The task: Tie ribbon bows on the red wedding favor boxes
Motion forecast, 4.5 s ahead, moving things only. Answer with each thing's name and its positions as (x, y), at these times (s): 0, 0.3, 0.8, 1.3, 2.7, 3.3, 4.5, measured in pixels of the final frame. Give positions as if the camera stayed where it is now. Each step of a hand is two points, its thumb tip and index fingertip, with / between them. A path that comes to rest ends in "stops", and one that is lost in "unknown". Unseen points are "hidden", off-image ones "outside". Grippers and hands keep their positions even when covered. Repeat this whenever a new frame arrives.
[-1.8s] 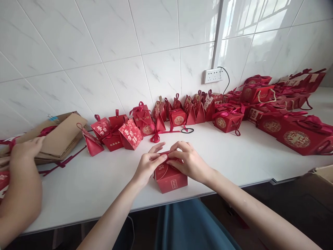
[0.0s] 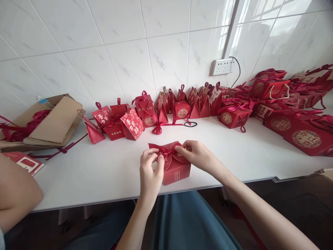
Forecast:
red favor box with satin bow: (174, 165) (174, 165) (174, 164) (173, 163) (170, 163) (168, 167) (170, 173)
left hand: (160, 155)/(163, 160) (160, 156)/(162, 159) (161, 156)/(163, 162) (158, 155)/(158, 163) (164, 170)/(150, 156) (152, 166)/(145, 160) (148, 164)/(150, 164)
right hand: (174, 146)/(182, 155) (174, 146)/(180, 151) (175, 147)/(193, 153) (175, 150)/(188, 155) (189, 143)/(179, 146) (181, 175)/(180, 148) (178, 179)/(175, 158)

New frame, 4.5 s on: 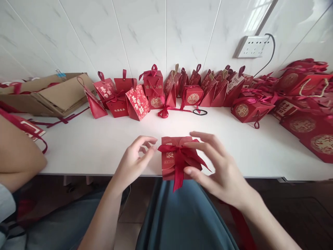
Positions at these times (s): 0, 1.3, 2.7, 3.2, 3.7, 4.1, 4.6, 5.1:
red favor box with satin bow: (178, 158) (175, 152) (180, 152) (175, 151) (181, 157) (180, 154) (180, 152) (178, 155)
left hand: (153, 145)/(155, 145) (170, 133)/(165, 143) (165, 144)/(159, 156) (171, 149)/(166, 159) (164, 148)/(160, 157) (163, 146)/(155, 160) (160, 144)/(158, 160) (157, 145)/(158, 152)
right hand: (188, 166)/(186, 143) (168, 174)/(173, 138) (194, 135)/(199, 153) unknown

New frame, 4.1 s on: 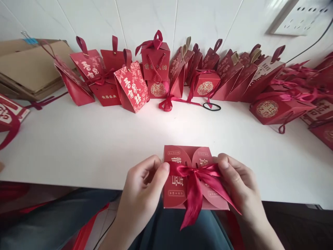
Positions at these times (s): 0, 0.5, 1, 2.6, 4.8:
red favor box with satin bow: (193, 177) (194, 177) (192, 184) outside hidden
left hand: (166, 162)/(154, 185) (162, 160)/(157, 183) (158, 164)/(159, 174) (265, 192)/(267, 174) unknown
right hand: (218, 159)/(222, 180) (251, 215)/(216, 150) (196, 205)/(227, 154) outside unknown

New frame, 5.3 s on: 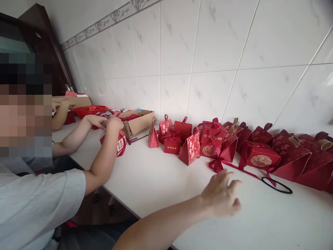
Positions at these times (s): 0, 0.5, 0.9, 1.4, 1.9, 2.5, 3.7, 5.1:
red floral triangular favor box: (190, 149) (190, 143) (194, 154) (248, 212) (254, 215) (252, 216) (261, 225) (260, 225)
left hand: (240, 203)/(239, 182) (195, 151)/(182, 139) (195, 159)/(190, 150) (263, 199)/(259, 179) (274, 184)/(268, 193) (278, 190)/(276, 197) (272, 198)/(279, 200) (271, 196)/(275, 202)

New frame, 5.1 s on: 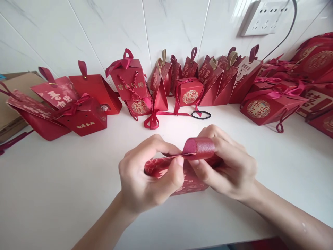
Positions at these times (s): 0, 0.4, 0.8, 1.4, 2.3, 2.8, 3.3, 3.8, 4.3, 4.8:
red floral triangular favor box: (182, 175) (184, 174) (185, 174) (185, 175) (184, 173) (189, 123) (197, 132) (187, 132) (179, 122) (186, 118)
left hand: (178, 154)/(182, 161) (179, 160)/(186, 160) (180, 159)/(182, 163) (178, 160)/(180, 164) (179, 155)/(179, 157) (161, 136)/(158, 119) (186, 165)/(195, 145) (196, 174)/(172, 140) (171, 143)/(162, 120) (152, 127)/(167, 125)
right hand: (191, 156)/(188, 158) (191, 156)/(191, 161) (194, 155)/(193, 164) (193, 156)/(193, 162) (200, 170)/(198, 131) (202, 114)/(196, 117) (194, 127)/(181, 130) (215, 121)/(195, 124) (194, 128)/(183, 125) (203, 135)/(191, 119)

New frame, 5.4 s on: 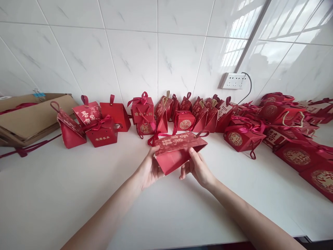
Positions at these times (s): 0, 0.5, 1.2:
left hand: (162, 144)/(170, 151) (172, 162)/(165, 139) (178, 170)/(164, 137)
right hand: (189, 147)/(181, 158) (190, 150)/(182, 147) (186, 151)/(183, 149)

